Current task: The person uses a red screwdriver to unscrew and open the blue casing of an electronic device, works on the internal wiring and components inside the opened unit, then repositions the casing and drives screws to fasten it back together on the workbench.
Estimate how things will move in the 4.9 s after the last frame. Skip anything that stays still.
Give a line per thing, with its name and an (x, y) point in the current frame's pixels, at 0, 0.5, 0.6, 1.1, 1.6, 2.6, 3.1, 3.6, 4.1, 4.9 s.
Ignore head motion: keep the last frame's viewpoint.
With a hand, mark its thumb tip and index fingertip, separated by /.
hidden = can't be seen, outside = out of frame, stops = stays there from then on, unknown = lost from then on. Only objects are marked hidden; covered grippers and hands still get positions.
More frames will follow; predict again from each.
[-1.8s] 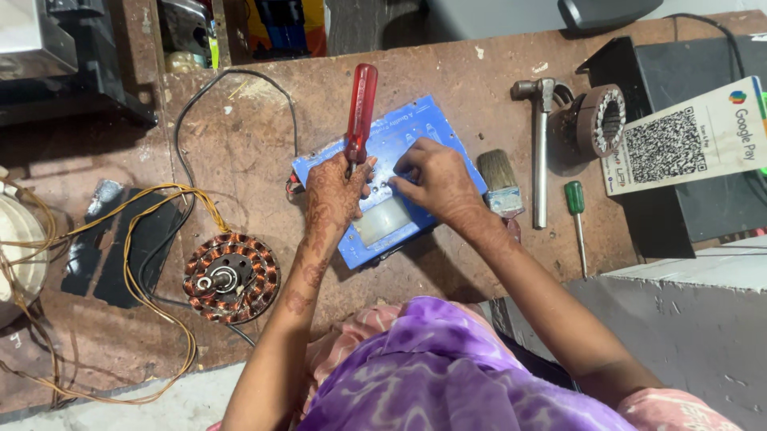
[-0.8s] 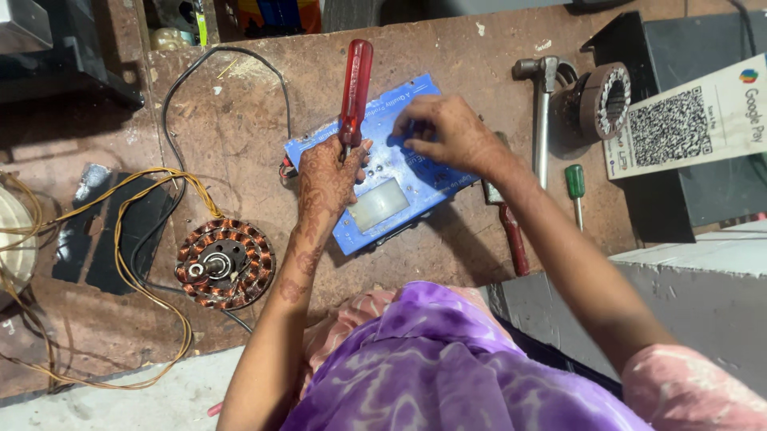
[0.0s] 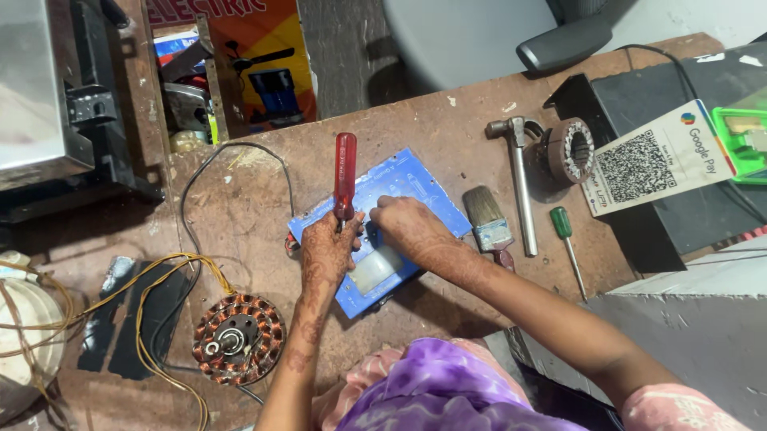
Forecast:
red-handled screwdriver: (344, 199) (346, 198) (346, 197) (349, 195) (386, 178) (390, 184) (393, 189) (413, 202) (400, 178) (395, 193)
left hand: (364, 215)/(359, 223) (364, 218)/(360, 222) (365, 219)/(361, 221) (368, 214)/(364, 218) (389, 208)/(394, 197) (391, 208)/(394, 194) (386, 219)/(392, 200) (406, 220)/(394, 204) (393, 216)/(384, 205) (385, 217)/(380, 204)
right hand: (387, 230)/(383, 225) (378, 236)/(386, 220) (383, 233)/(391, 222) (390, 233)/(389, 217) (394, 189)/(401, 132) (399, 188)/(409, 153) (406, 197)/(411, 160) (403, 182)/(419, 158) (447, 86)/(405, 135) (392, 114)/(391, 177)

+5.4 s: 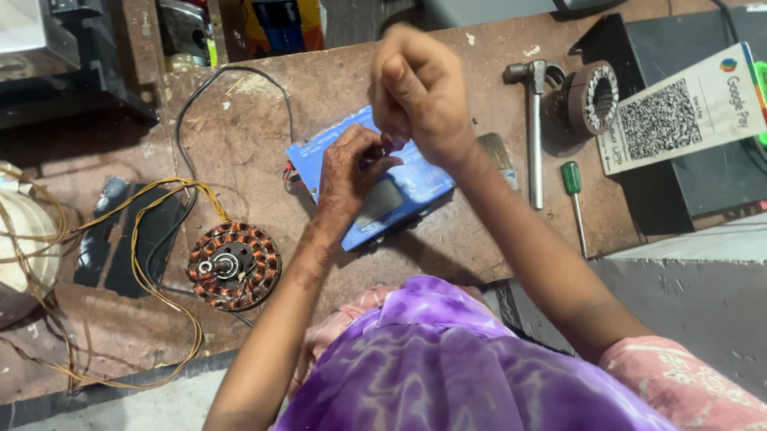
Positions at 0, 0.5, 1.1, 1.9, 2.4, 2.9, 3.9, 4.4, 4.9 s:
red-handled screwdriver: (392, 138) (395, 119) (396, 151) (368, 116) (378, 145) (403, 98) (440, 139) (448, 143) (431, 146)
left hand: (401, 161)/(387, 146) (403, 155)/(393, 142) (388, 168)/(378, 155) (386, 171)/(382, 164) (395, 186)/(384, 160) (398, 169)/(391, 159) (403, 189)/(412, 178) (410, 187)/(414, 174) (417, 180)/(417, 167)
right hand: (383, 70)/(372, 78) (369, 68)/(390, 23) (368, 184)/(354, 154) (341, 128)/(378, 54) (416, 138)/(383, 108) (369, 81)/(389, 58) (432, 129)/(440, 111) (434, 165)/(440, 154) (453, 63)/(450, 101)

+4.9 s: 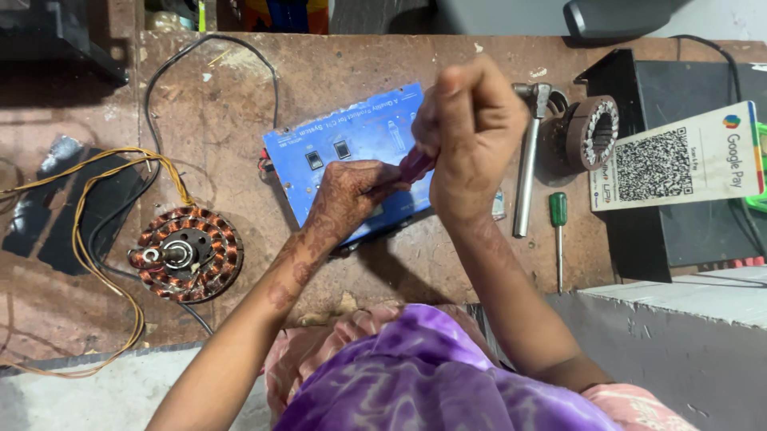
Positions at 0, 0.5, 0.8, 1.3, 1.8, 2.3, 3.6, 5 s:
red-handled screwdriver: (419, 160) (384, 136) (390, 154) (370, 163) (401, 160) (384, 191) hidden (378, 107)
blue electronic device box: (357, 165) (330, 165) (331, 171) (338, 183) (347, 180) (367, 194) (325, 186) (330, 164)
left hand: (402, 189)/(404, 176) (378, 163)/(382, 155) (385, 179)/(384, 167) (396, 200)/(398, 186) (411, 200)/(411, 190) (423, 251)/(432, 239) (375, 194)/(381, 187) (368, 162)/(365, 148)
right hand: (455, 75)/(446, 116) (383, 41)/(393, 89) (426, 70)/(412, 127) (427, 121)/(454, 155) (494, 121)/(460, 140) (407, 194)/(384, 213) (316, 63)/(364, 115) (366, 11)/(357, 11)

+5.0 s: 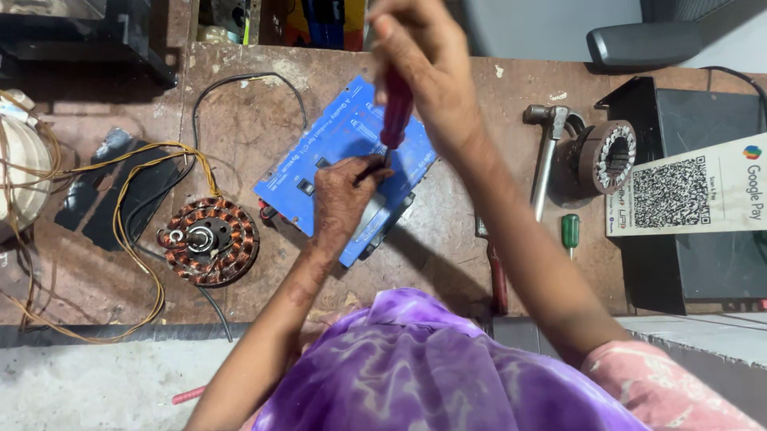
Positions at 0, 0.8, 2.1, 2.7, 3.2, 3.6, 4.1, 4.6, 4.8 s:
red-handled screwdriver: (394, 120) (311, 170) (300, 180) (276, 163) (272, 179) (277, 163) (284, 181) (369, 153) (410, 159)
left hand: (386, 172)/(385, 159) (320, 192)/(318, 176) (324, 199)/(316, 185) (322, 196)/(307, 189) (320, 194)/(307, 185) (314, 186)/(301, 181) (318, 202)/(310, 190) (306, 217)/(297, 196) (305, 218)/(300, 201)
right hand: (387, 32)/(382, 32) (293, 82)/(304, 71) (326, 91)/(322, 123) (211, 110)/(244, 95) (223, 150)/(239, 120) (234, 104)/(243, 77) (234, 152)/(232, 118) (370, 73)/(372, 57) (434, 82)/(437, 76)

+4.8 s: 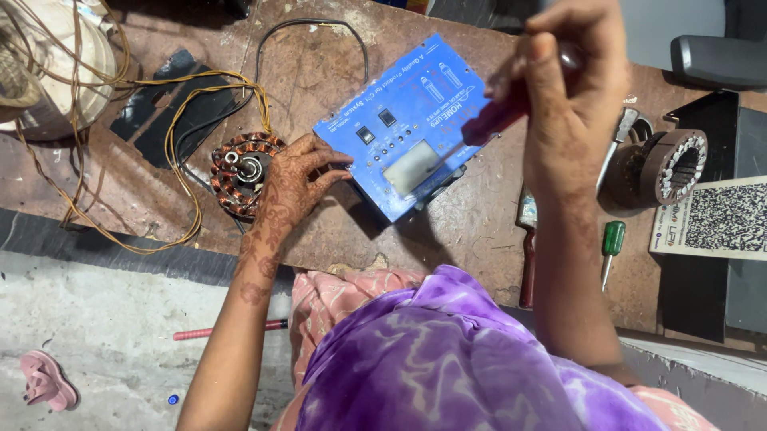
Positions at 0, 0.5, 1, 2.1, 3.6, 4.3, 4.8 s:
red-handled screwdriver: (494, 120) (580, 161) (645, 183) (550, 250) stops
blue electronic device box: (407, 128) (418, 126) (418, 126) (418, 131) (435, 128) (429, 126) (456, 182)
left hand: (348, 178)/(346, 160) (344, 137)/(339, 126) (520, 148)/(523, 144) (425, 175)/(394, 90) (426, 186)/(431, 83) (375, 131)/(325, 86) (377, 104)/(367, 97)
right hand: (539, 41)/(536, 40) (604, 115)/(601, 117) (658, 155)/(656, 152) (486, 126)/(473, 142) (459, 204)/(485, 179) (482, 159)/(485, 157) (544, 184)/(537, 200)

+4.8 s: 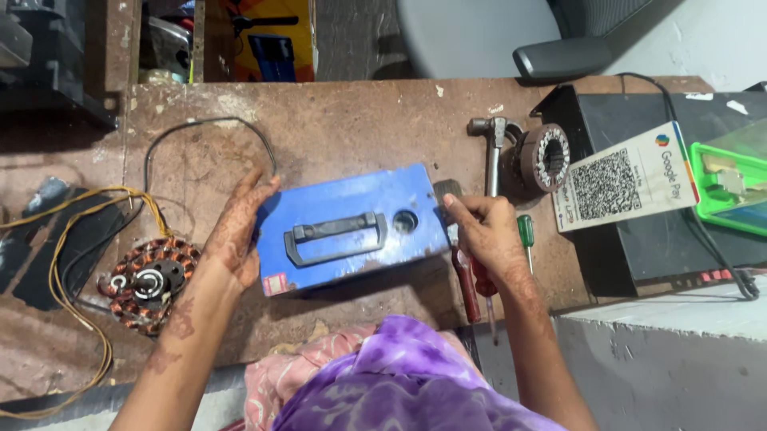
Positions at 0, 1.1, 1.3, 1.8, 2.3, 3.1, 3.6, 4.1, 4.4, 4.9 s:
red-handled screwdriver: (485, 285) (480, 164) (479, 165) (465, 185) (472, 178) (475, 171) (458, 185) (462, 175) (464, 168) (476, 147)
left hand: (268, 175)/(264, 167) (429, 198)/(440, 182) (434, 195)/(444, 182) (436, 200)/(443, 187) (430, 202)/(444, 185) (426, 202)/(437, 189) (428, 210)/(438, 194) (433, 200)/(439, 189) (434, 201)/(432, 191) (438, 191)/(437, 176)
right hand: (446, 202)/(448, 216) (566, 60)/(501, 90) (556, 68)/(493, 99) (523, 106)/(478, 144) (561, 101)/(509, 129) (536, 91)/(492, 122) (524, 121)/(486, 153) (493, 86)/(487, 140) (519, 94)/(504, 92) (527, 52)/(509, 82)

